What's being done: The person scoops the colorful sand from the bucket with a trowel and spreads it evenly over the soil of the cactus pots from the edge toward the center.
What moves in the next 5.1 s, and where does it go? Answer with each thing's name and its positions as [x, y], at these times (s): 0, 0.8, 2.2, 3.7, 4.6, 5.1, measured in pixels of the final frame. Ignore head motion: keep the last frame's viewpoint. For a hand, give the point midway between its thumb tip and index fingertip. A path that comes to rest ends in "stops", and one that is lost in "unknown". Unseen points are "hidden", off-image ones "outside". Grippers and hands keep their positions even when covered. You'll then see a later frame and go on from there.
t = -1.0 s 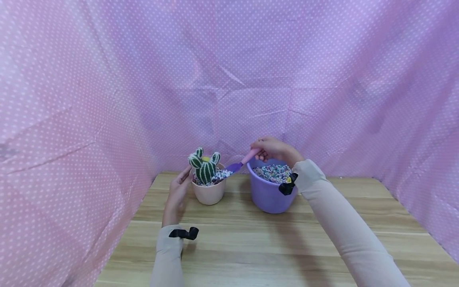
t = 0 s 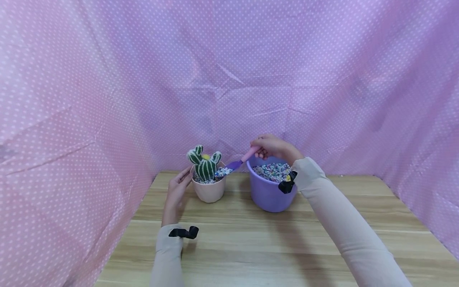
right hand: [248, 150] [248, 149] [257, 145] stops

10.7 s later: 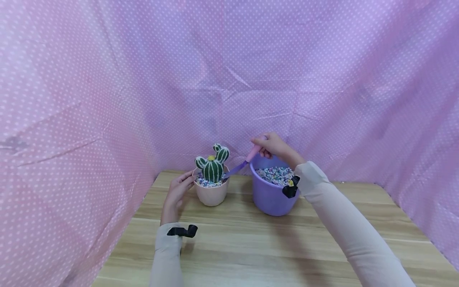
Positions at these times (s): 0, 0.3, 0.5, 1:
purple trowel with pink handle: [244, 163] [244, 164] [245, 164] [257, 157]
right hand: [252, 149] [250, 149] [251, 149] [271, 142]

